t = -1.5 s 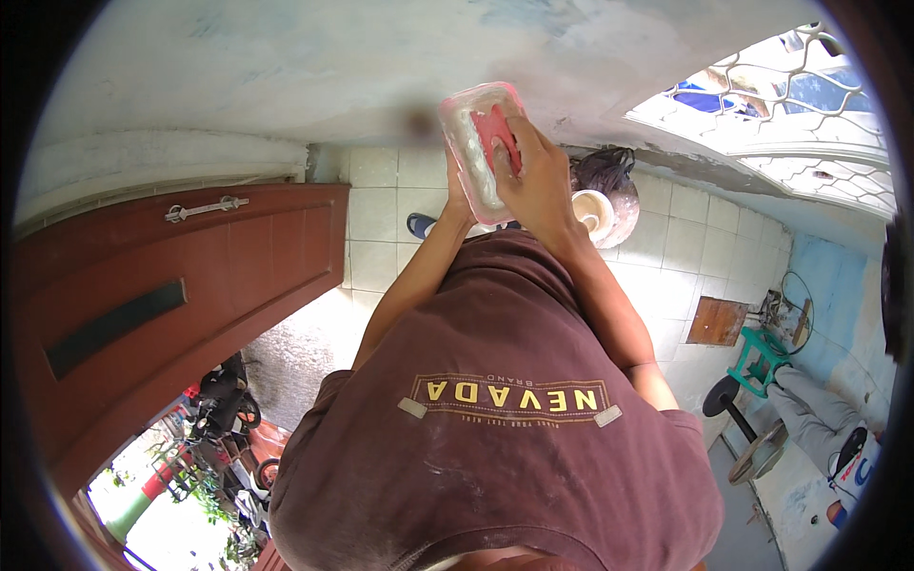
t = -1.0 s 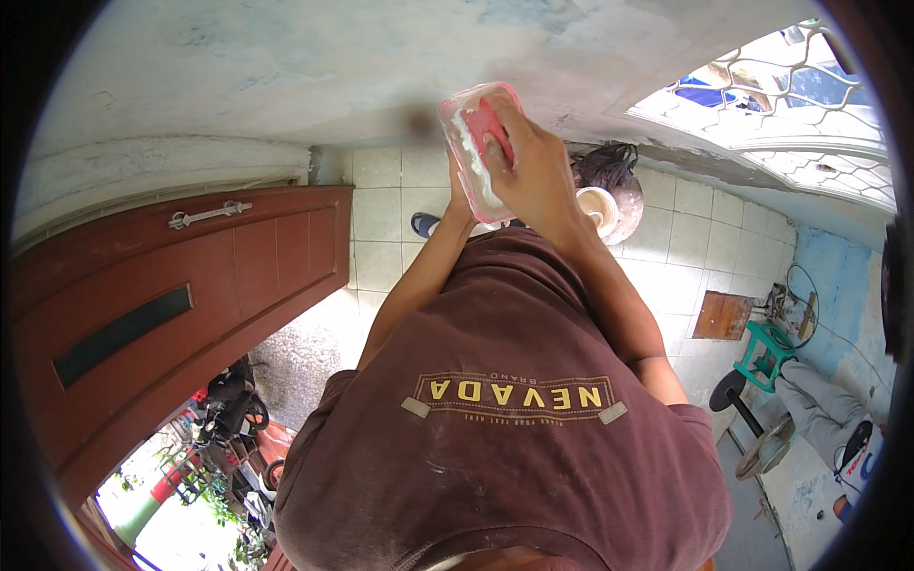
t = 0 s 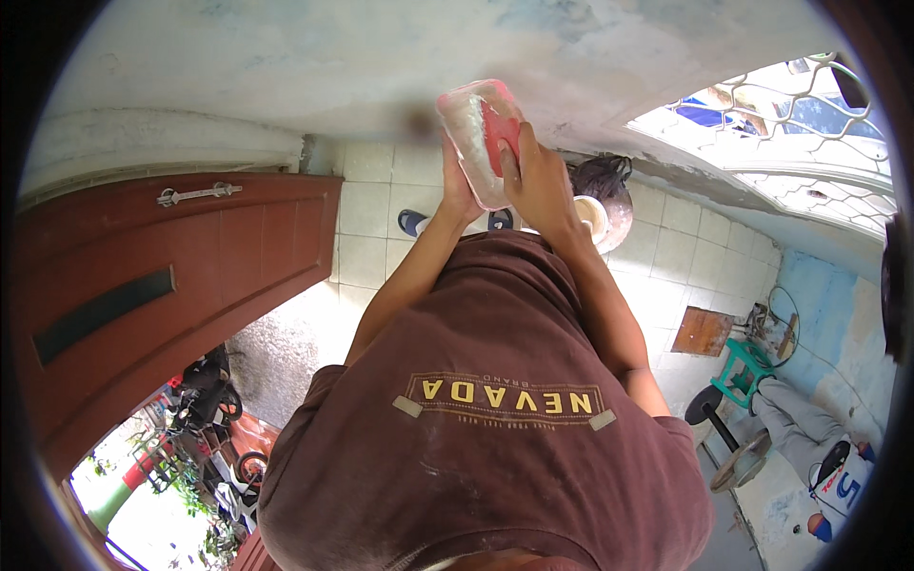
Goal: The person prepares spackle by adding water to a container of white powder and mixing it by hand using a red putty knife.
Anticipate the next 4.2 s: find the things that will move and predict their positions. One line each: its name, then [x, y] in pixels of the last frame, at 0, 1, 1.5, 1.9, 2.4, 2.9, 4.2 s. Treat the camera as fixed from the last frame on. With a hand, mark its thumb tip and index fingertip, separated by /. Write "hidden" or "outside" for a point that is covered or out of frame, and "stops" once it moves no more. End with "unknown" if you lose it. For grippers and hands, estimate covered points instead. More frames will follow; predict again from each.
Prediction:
pink rectangular plastic container: [483, 143] [484, 159] [486, 173] [493, 186] [493, 200] [486, 203] [464, 161]
red putty knife: [500, 136] [512, 146] [528, 153] [533, 142] [540, 120] [549, 108] [497, 136]
left hand: [436, 125]/[488, 104] [432, 132]/[487, 117] [432, 135]/[486, 126] [436, 141]/[487, 133] [434, 156]/[484, 146] [466, 166]/[487, 160] [406, 137]/[462, 124]
right hand: [506, 142]/[519, 133] [524, 145]/[528, 138] [544, 140]/[534, 130] [554, 132]/[541, 125] [563, 109]/[549, 103] [571, 100]/[561, 92] [522, 155]/[511, 161]

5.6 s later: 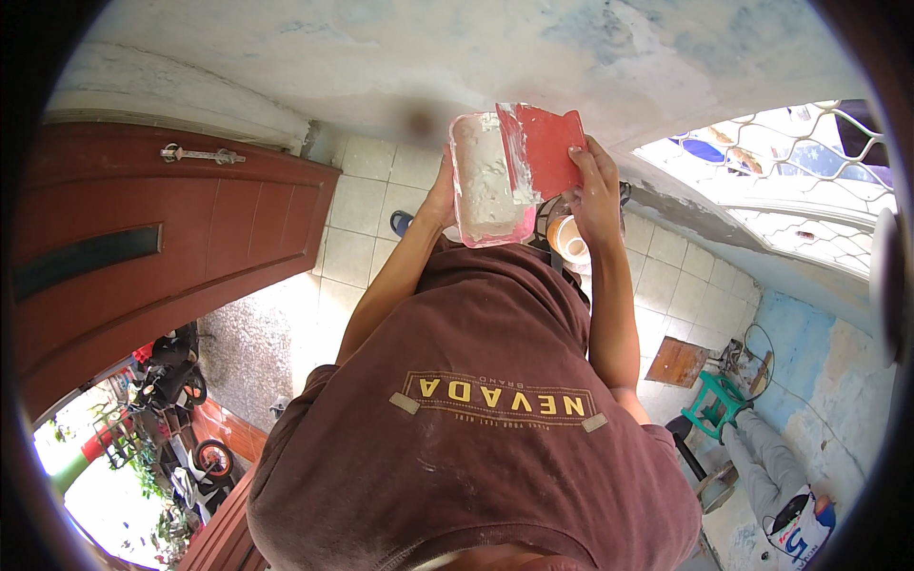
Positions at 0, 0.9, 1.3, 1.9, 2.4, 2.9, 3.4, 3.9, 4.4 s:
pink rectangular plastic container: [493, 180] [490, 189] [489, 195] [486, 163] [501, 158] [496, 152] [499, 155] [504, 162] [488, 143]
red putty knife: [541, 150] [538, 109] [543, 101] [573, 113] [550, 112] [538, 111] [543, 109] [543, 107] [507, 158]
left hand: [441, 142]/[490, 140] [447, 140]/[497, 144] [454, 136]/[511, 145] [433, 136]/[485, 127] [453, 128]/[494, 126] [452, 124]/[496, 121] [454, 124]/[490, 122] [456, 123]/[497, 123] [436, 123]/[484, 112]
right hand: [571, 150]/[569, 134] [569, 110]/[556, 102] [569, 105]/[559, 98] [581, 138]/[595, 135] [549, 143]/[563, 144] [540, 144]/[552, 140] [546, 140]/[558, 135] [554, 135]/[563, 121] [529, 181]/[533, 170]

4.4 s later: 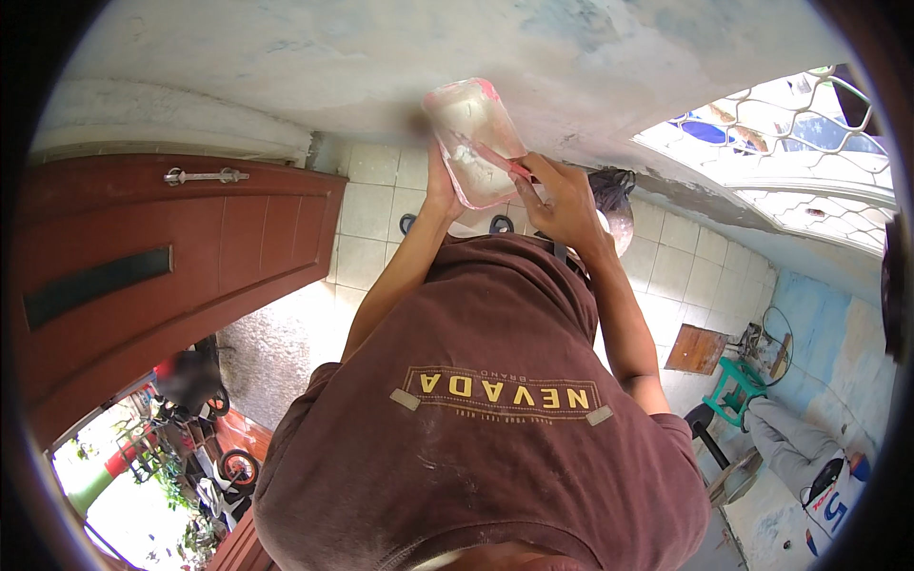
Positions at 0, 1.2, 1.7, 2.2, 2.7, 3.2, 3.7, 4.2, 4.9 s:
pink rectangular plastic container: [478, 143] [482, 138] [461, 138] [389, 136] [344, 142] [331, 149] [327, 155] [355, 147] [369, 149]
red putty knife: [494, 157] [515, 139] [482, 119] [380, 149] [329, 113] [312, 147] [319, 135] [319, 126] [329, 139]
left hand: [423, 128]/[473, 112] [430, 120]/[484, 102] [415, 122]/[468, 101] [345, 125]/[396, 99] [305, 138]/[352, 112] [291, 145]/[345, 121] [295, 148]/[344, 125] [310, 144]/[366, 124] [324, 139]/[378, 125]
right hand: [519, 178]/[522, 167] [517, 149]/[530, 142] [496, 148]/[511, 145] [397, 156]/[412, 152] [337, 142]/[345, 130] [319, 159]/[332, 151] [322, 164]/[333, 161] [337, 159]/[324, 129] [346, 169]/[329, 142]

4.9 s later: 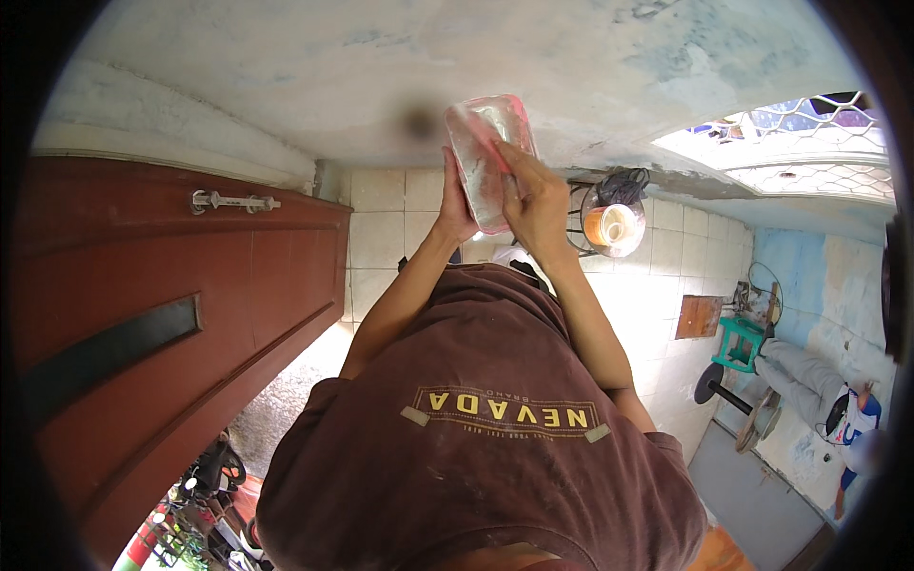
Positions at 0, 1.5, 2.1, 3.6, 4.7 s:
pink rectangular plastic container: [491, 160] [467, 158] [457, 158] [484, 151] [601, 160]
red putty knife: [493, 144] [486, 159] [492, 137] [487, 162] [624, 154]
left hand: [438, 148]/[494, 136] [416, 146]/[473, 131] [408, 146]/[470, 127] [433, 144]/[489, 130] [573, 142]/[601, 134]
right hand: [511, 177]/[498, 146] [497, 177]/[503, 172] [494, 170]/[501, 164] [506, 187]/[514, 181] [630, 171]/[629, 159]

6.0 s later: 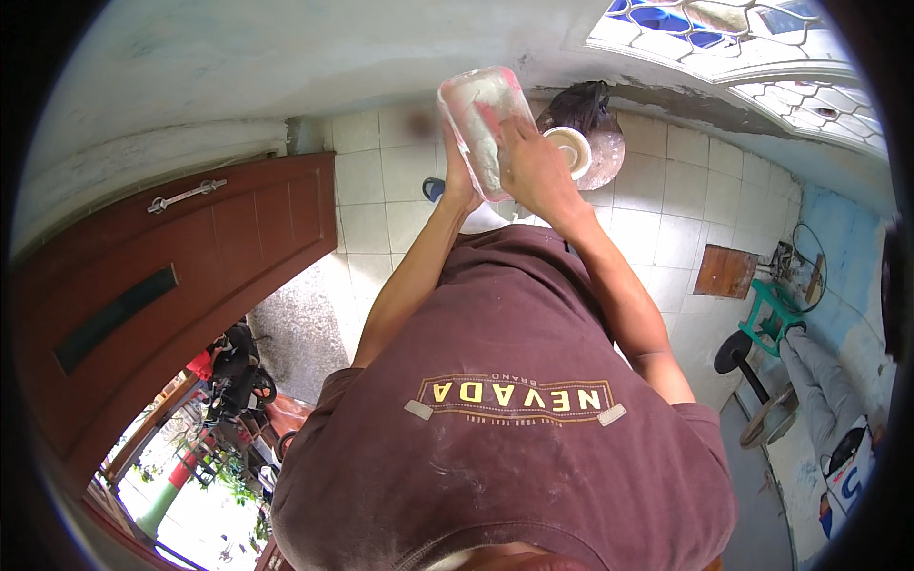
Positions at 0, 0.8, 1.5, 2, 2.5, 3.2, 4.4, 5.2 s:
pink rectangular plastic container: [487, 131] [502, 143] [474, 157] [468, 163] [484, 153] [535, 115] [465, 164] [452, 128]
red putty knife: [494, 123] [536, 138] [487, 145] [481, 152] [497, 142] [541, 98] [478, 148] [448, 111]
small clear plastic cup: [567, 156] [567, 156] [567, 156] [554, 163] [570, 149] [582, 117] [560, 156] hidden
left hand: [440, 121]/[485, 102] [475, 127]/[509, 114] [453, 147]/[483, 144] [446, 155]/[475, 149] [452, 144]/[481, 139] [493, 109]/[535, 102] [438, 156]/[473, 147] [409, 126]/[455, 107]
right hand: [508, 154]/[498, 115] [539, 147]/[531, 104] [566, 170]/[570, 155] [560, 160]/[557, 152] [579, 152]/[583, 140] [600, 128]/[593, 95] [566, 156]/[570, 145] [461, 130]/[467, 110]

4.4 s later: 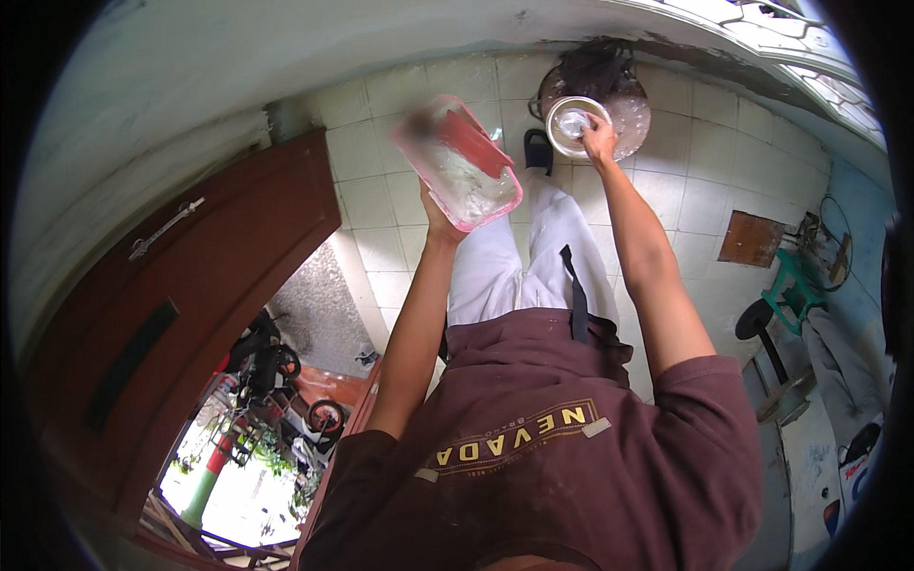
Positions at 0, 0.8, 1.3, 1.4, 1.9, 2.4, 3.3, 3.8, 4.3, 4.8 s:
pink rectangular plastic container: [457, 163] [428, 140] [335, 119] [320, 120] [301, 121] [296, 140] [299, 157] [305, 157] [307, 145] [301, 146]
red putty knife: [471, 141] [412, 133] [315, 135] [289, 131] [264, 144] [267, 160] [252, 173] [253, 167] [266, 189] [258, 200]
small clear plastic cup: [574, 126] hidden hidden hidden hidden hidden hidden hidden [369, 271] [369, 271]
left hand: [422, 159]/[465, 139] [370, 147]/[428, 109] [279, 146]/[331, 79] [267, 146]/[316, 79] [248, 143]/[294, 80] [244, 157]/[295, 99] [256, 159]/[294, 119] [257, 161]/[307, 116] [255, 161]/[309, 116] [247, 169]/[304, 118]
right hand: [582, 126]/[586, 111] [434, 159]/[440, 127] [331, 157]/[344, 132] [303, 158]/[320, 134] [278, 168]/[295, 149] [281, 186]/[297, 180] [259, 197]/[282, 190] [266, 193]/[279, 186] [276, 208]/[292, 203] [268, 221]/[284, 214]

